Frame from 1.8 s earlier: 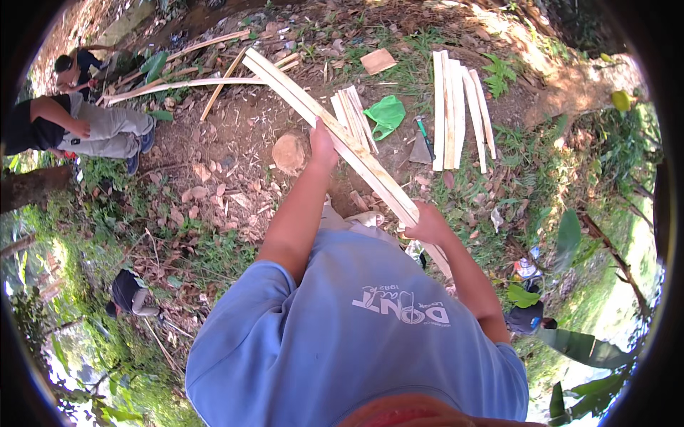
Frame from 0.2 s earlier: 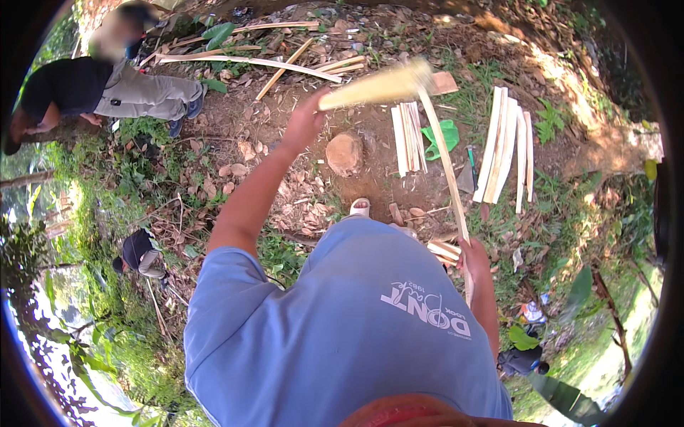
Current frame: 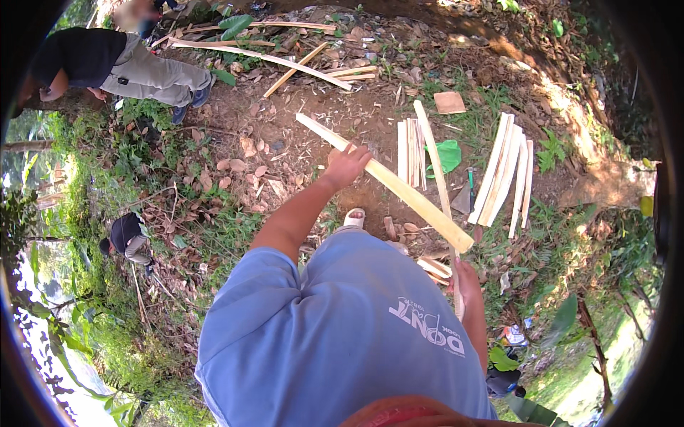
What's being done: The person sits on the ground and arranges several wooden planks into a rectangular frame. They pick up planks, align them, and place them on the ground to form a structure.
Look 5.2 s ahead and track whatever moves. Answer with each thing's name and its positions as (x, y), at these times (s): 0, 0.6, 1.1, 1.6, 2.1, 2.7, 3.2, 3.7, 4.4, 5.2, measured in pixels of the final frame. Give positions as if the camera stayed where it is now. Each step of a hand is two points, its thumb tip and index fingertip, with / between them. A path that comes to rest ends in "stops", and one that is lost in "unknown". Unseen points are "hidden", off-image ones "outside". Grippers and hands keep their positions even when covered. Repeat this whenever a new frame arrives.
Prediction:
long pale wooden plank: (374, 170) (363, 201) (350, 166) (297, 55) (319, 61) (349, 74) (368, 119) (365, 147) (357, 152) (346, 165)
long pale wooden plank with brown streaks: (442, 192) (419, 211) (435, 186) (450, 116) (484, 158) (523, 161) (429, 105) (377, 141) (367, 145) (355, 161)
left hand: (358, 163)/(369, 154) (355, 190)/(362, 181) (343, 157)/(349, 152) (298, 33)/(294, 19) (271, 1)/outside (327, 32)/(336, 27) (333, 71)/(347, 65) (336, 95)/(357, 90) (332, 103)/(354, 104) (320, 119)/(340, 119)
right hand: (457, 259)/(451, 268) (434, 257)/(430, 272) (440, 254)/(440, 264) (455, 234)/(469, 232) (496, 220)/(470, 208) (482, 234)/(490, 227) (450, 253)/(459, 244) (418, 254)/(426, 243) (410, 251)/(414, 243) (398, 250)/(401, 244)

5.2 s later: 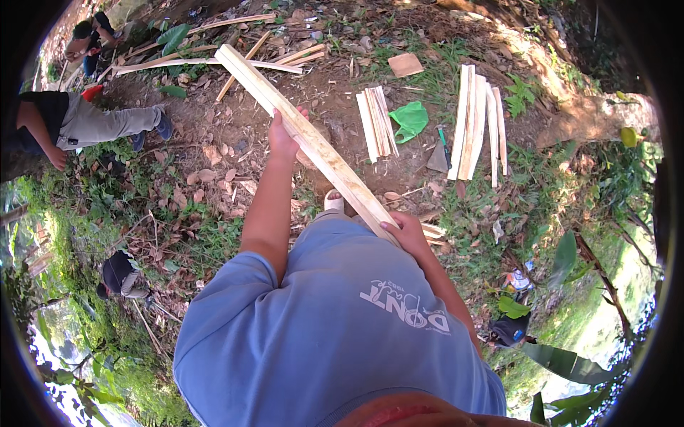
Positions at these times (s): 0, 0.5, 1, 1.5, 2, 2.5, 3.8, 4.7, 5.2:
long pale wooden plank: (310, 152) (313, 171) (309, 182) (397, 192) (411, 189) (428, 197) (421, 219) (318, 159) (300, 146)
long pale wooden plank with brown streaks: (317, 145) (318, 164) (315, 175) (402, 188) (415, 187) (433, 195) (427, 217) (320, 153) (301, 141)
left hand: (273, 111)/(294, 106) (275, 133)/(290, 132) (279, 153)/(292, 152) (323, 212)/(316, 211) (292, 232)/(292, 234) (284, 235)/(283, 243) (309, 179)/(310, 176) (288, 220)/(282, 216) (311, 171)/(301, 171)
right hand: (381, 226)/(383, 218) (371, 241)/(389, 223) (384, 252)/(391, 233) (427, 263)/(434, 252) (429, 267)/(435, 262) (440, 256)/(441, 253) (423, 294)/(428, 291) (385, 196)/(391, 183) (342, 162)/(344, 155)

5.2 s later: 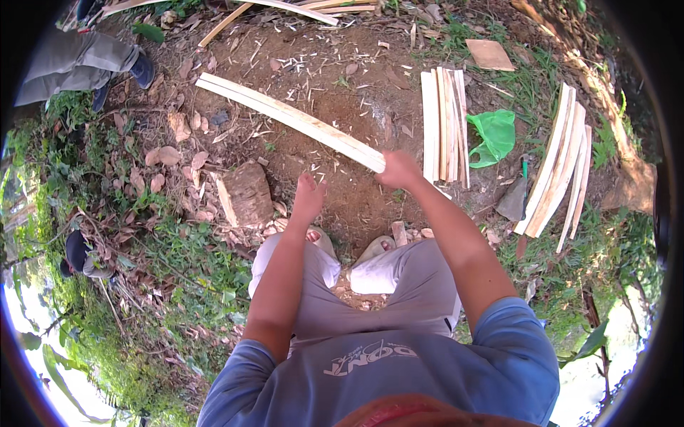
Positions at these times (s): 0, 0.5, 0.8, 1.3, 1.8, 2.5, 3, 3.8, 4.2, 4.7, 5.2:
long pale wooden plank: (315, 133) (314, 135) (314, 141) (318, 128) (331, 132) (342, 130) (325, 132) (319, 121) (303, 102) (295, 97) (284, 115)
long pale wooden plank with brown streaks: (318, 126) (311, 125) (311, 130) (320, 114) (336, 118) (354, 122) (395, 129) (402, 129) (407, 118) stops
left hand: (325, 181)/(308, 175) (321, 132)/(324, 138) (320, 132)/(322, 135) (333, 127)/(332, 129) (343, 130)/(341, 133) (346, 129)/(346, 143) (326, 118)/(329, 135) (323, 120)/(318, 128) (305, 102)/(300, 109) (292, 108)/(281, 107) (307, 161)/(286, 161)
right hand: (382, 177)/(387, 166) (357, 166)/(361, 155) (348, 174)/(356, 164) (350, 156)/(360, 164) (354, 162)/(362, 172) (360, 157)/(358, 169) (394, 158)/(383, 168) (392, 168)/(391, 172) (396, 158)/(397, 159) (406, 158)/(413, 160) (426, 160)/(425, 162)

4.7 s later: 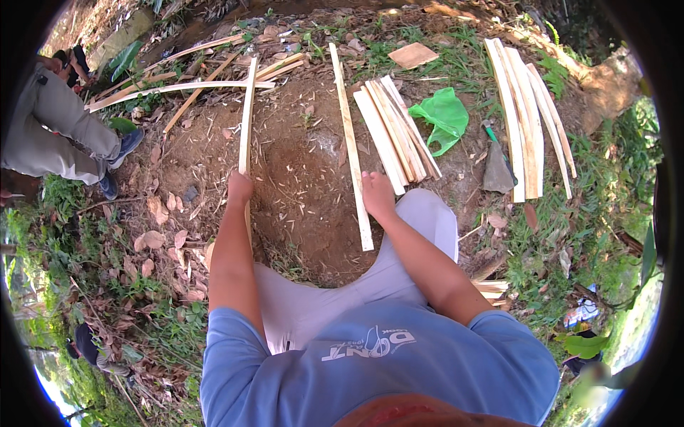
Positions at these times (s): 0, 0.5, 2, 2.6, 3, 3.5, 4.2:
short pale wooden slat: (379, 141) (370, 135) (290, 218) stops
left hand: (247, 172)/(238, 174) (269, 212)/(253, 221) (238, 232)/(240, 239) (246, 226)/(247, 231) (247, 230)/(246, 233) (244, 226)/(244, 233) (241, 225)/(243, 232)
right hand: (363, 176)/(373, 177) (388, 174)/(389, 177) (331, 209)/(336, 192) (335, 208)/(341, 186) (339, 210)/(344, 190) stops

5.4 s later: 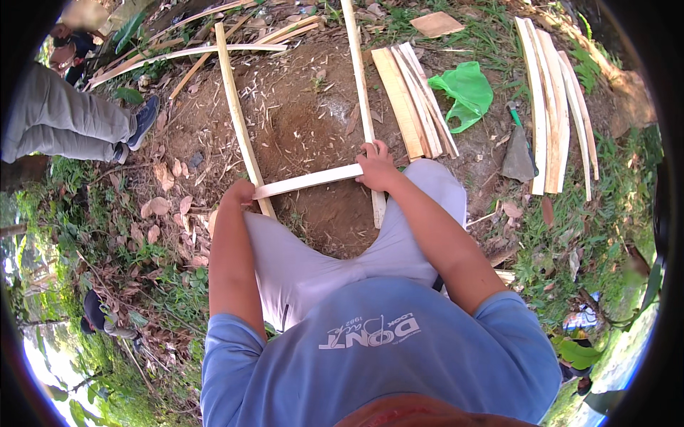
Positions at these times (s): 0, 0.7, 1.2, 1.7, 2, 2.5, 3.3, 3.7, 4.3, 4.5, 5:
left hand: (246, 201)/(247, 197) (248, 189)/(249, 193) (258, 188)/(255, 190) (256, 182)/(255, 186) (259, 182)/(253, 187) (264, 180)/(259, 184) stops

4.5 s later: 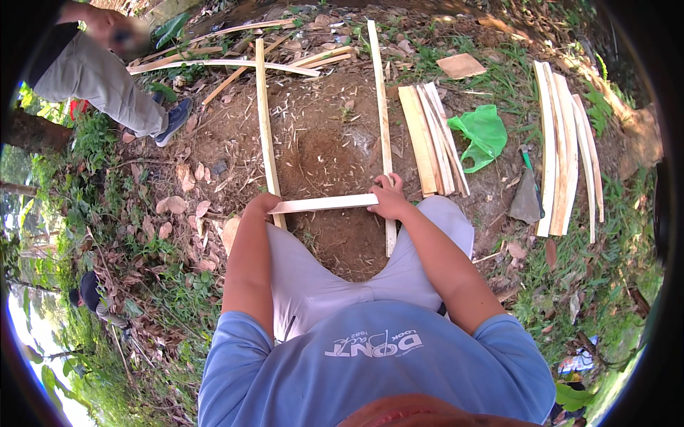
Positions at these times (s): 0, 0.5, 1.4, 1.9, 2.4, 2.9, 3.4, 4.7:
long pale wooden plank with brown streaks: (385, 136) (385, 136) (385, 136) (377, 143) (371, 148) (323, 320) stops
short pale wooden slat: (324, 203) (324, 202) (322, 199) (303, 228) (324, 202) (338, 121) (323, 23) (115, 34)
left hand: (284, 201)/(276, 204) (283, 201)/(275, 204) (266, 185)/(264, 186) (261, 199)/(262, 200) (262, 185)/(263, 188) (264, 152)/(262, 148) (198, 134)/(202, 127) (67, 126)/(89, 65)
right hand: (369, 211)/(371, 194) (369, 210)/(370, 194) (369, 208)/(381, 168) (372, 189)/(378, 188) (373, 188)/(380, 190) (342, 146)/(335, 135) (289, 57)/(271, 47) outside

